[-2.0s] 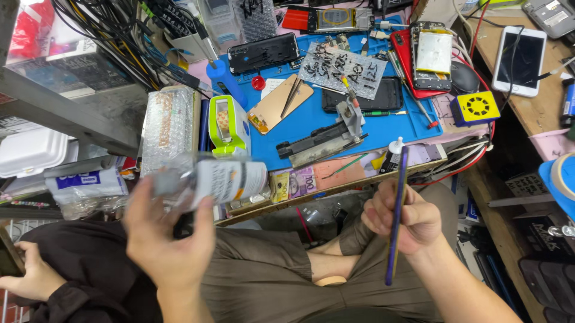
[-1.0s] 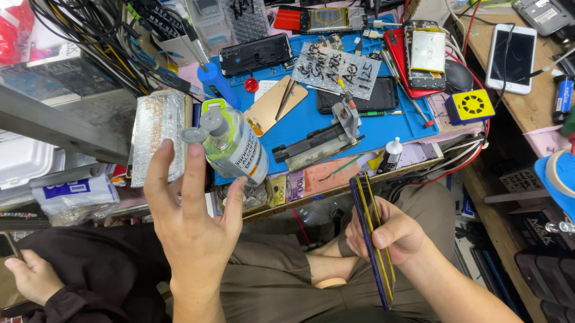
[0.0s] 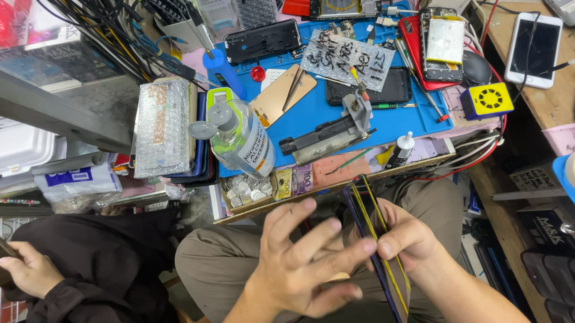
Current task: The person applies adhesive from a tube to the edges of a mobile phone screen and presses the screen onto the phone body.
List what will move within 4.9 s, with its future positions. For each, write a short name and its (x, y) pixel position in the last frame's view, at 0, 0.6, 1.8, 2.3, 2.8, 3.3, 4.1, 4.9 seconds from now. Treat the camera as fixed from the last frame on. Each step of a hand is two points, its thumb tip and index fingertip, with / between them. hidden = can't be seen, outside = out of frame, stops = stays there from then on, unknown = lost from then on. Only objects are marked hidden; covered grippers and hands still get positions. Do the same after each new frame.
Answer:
blue phone with yellow-striped screen: (378, 247) (376, 241) (318, 225) (324, 232) (317, 230) (324, 239) (320, 240) (383, 220)
left hand: (363, 291)/(367, 251) (372, 297)/(370, 247) (299, 223)/(294, 200) (295, 233)/(291, 209) (281, 226)/(276, 205) (288, 232)/(286, 214) (292, 234)/(288, 216) (347, 255)/(343, 245)
right hand: (389, 247)/(362, 232) (382, 237)/(356, 218) (349, 242)/(349, 215) (350, 250)/(363, 229) (344, 268)/(360, 218) (348, 260)/(358, 241) (347, 267)/(347, 235) (378, 234)/(376, 214)

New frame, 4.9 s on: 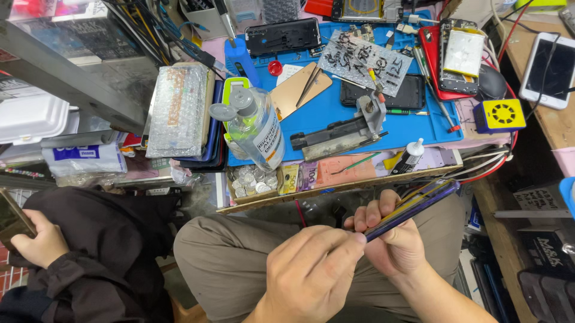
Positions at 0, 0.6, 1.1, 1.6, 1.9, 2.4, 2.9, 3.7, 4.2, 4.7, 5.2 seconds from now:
blue phone with yellow-striped screen: (395, 218) (401, 223) (390, 216) (391, 209) (380, 205) (379, 196) (342, 223) (335, 221) (335, 225) (327, 218) (356, 187)
left hand: (357, 247)/(357, 235) (363, 255)/(373, 241) (364, 247)/(370, 229) (360, 241)/(357, 218) (353, 233)/(351, 208) (353, 233)/(336, 199) (309, 217)/(306, 202) (313, 208)/(319, 180) (314, 209)/(316, 185) (319, 193)/(318, 168) (318, 210)/(318, 177)
right hand: (387, 233)/(386, 213) (394, 236)/(393, 219) (389, 228)/(386, 216) (384, 221)/(378, 209) (374, 214)/(367, 201) (382, 203)/(369, 188) (398, 269)/(399, 219) (339, 231)/(356, 227) (342, 233)/(357, 222) (351, 242)/(345, 217) (363, 211)/(358, 197)

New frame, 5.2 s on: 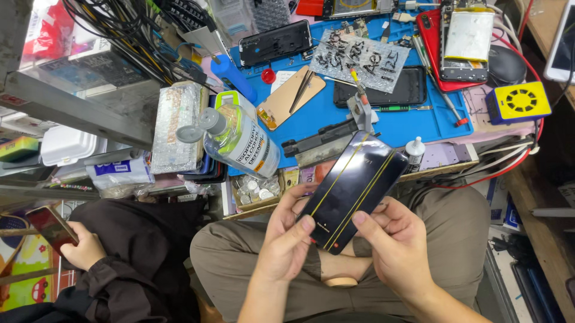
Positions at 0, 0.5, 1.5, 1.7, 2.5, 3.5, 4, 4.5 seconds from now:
blue phone with yellow-striped screen: (353, 192) (325, 183) (356, 215) (353, 224) (333, 201) (344, 184) (343, 183) (349, 189)
black and white T-7000 adhesive tube: (411, 158) (411, 158) (409, 261) (408, 262) (381, 215) (488, 221) (433, 238) (440, 267)
small white adhesive cap with pin: (418, 140) (418, 140) (353, 245) (348, 250) (318, 225) (306, 185) (300, 186) (305, 190)
left hand: (311, 217)/(314, 182) (294, 199)/(306, 181) (353, 253)/(351, 234) (346, 251)/(344, 247) (314, 224)/(317, 225) (291, 178)/(314, 182) (284, 175)/(308, 197) (290, 181)/(322, 169)
right hand: (363, 216)/(358, 202) (402, 172)/(446, 145) (404, 293)/(375, 238) (400, 298)/(371, 246) (395, 265)/(390, 205) (548, 206)/(500, 184) (491, 185)/(448, 213) (511, 269)/(487, 268)

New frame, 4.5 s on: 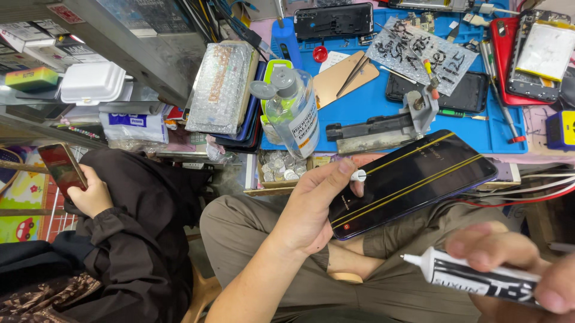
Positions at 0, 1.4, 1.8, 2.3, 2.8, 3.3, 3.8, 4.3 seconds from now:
blue phone with yellow-striped screen: (407, 184) (402, 186) (402, 186) (398, 189) (398, 192) (399, 193) stops
black and white T-7000 adhesive tube: (494, 281) (480, 263) (476, 259) (474, 261) (475, 264) (478, 265) (481, 266) (483, 267)
small white adhesive cap with pin: (358, 176) (366, 179) (368, 181) (369, 188) (369, 192) (370, 194) stops
left hand: (344, 164)/(377, 158) (347, 169)/(367, 192) (351, 173)/(367, 198) (354, 178)/(366, 204) (355, 181)/(365, 208) (357, 184)/(367, 211) (356, 184)/(366, 210) (354, 188)/(364, 212)
right hand: (570, 296)/(544, 291) (476, 276)/(465, 240) (477, 272)/(459, 234) (470, 266)/(455, 236) (471, 271)/(455, 240) (477, 271)/(457, 242) (480, 276)/(462, 244) (484, 276)/(466, 244)

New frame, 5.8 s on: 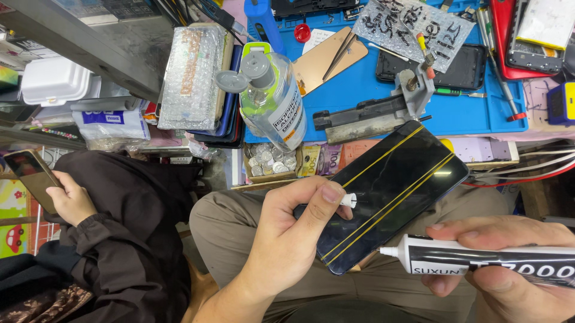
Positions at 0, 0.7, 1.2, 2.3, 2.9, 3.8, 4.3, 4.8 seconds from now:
blue phone with yellow-striped screen: (384, 197) (384, 200) (382, 203) (376, 207) (372, 211) (369, 215) (367, 216) (363, 219)
black and white T-7000 adhesive tube: (490, 260) (496, 261) (499, 260) (505, 256) (511, 255) (515, 260) stops
small white adhesive cap with pin: (349, 200) (347, 205) (345, 207) (338, 212) (332, 217) (327, 222) (326, 224) (321, 227)
left hand: (333, 191)/(348, 206) (333, 194)/(347, 212) (329, 197)/(346, 216) (323, 201)/(339, 218) (318, 204)/(333, 227) (311, 207)/(325, 232) (311, 208)/(324, 236) (307, 211)/(321, 233)
right hand: (494, 273)/(472, 236) (504, 276)/(480, 240) (511, 272)/(487, 241) (517, 267)/(497, 236) (521, 265)/(503, 236) (530, 275)/(506, 236) (527, 273)/(508, 236) (529, 268)/(510, 231)

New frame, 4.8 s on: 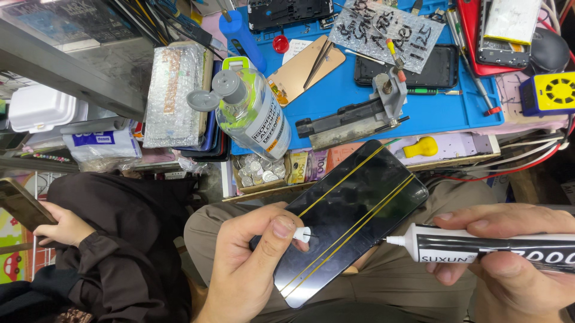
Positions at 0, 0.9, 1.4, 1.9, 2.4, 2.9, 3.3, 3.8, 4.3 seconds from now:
blue phone with yellow-striped screen: (342, 223) (336, 231) (331, 235) (326, 241) (322, 247) (316, 249) (313, 255) (302, 248) (334, 201)
black and white T-7000 adhesive tube: (496, 249) (506, 248) (511, 247) (516, 248) (521, 247) (522, 249) (522, 251) (513, 171) (483, 195)
small white adhesive cap with pin: (303, 234) (296, 244) (292, 249) (286, 256) (280, 263) (272, 268) (267, 275) (256, 252) (294, 203)
left hand: (286, 220)/(304, 240) (279, 231)/(296, 245) (277, 235)/(292, 253) (274, 238)/(287, 259) (268, 248)/(278, 263) (260, 251)/(270, 269) (259, 260)/(268, 269) (243, 235)/(260, 255) (275, 193)/(292, 216)
right hand: (506, 258)/(485, 223) (516, 256)/(495, 221) (516, 254)/(495, 225) (526, 254)/(506, 222) (535, 258)/(513, 225) (541, 260)/(516, 227) (545, 260)/(515, 227) (565, 157)/(515, 159) (533, 181)/(483, 186)

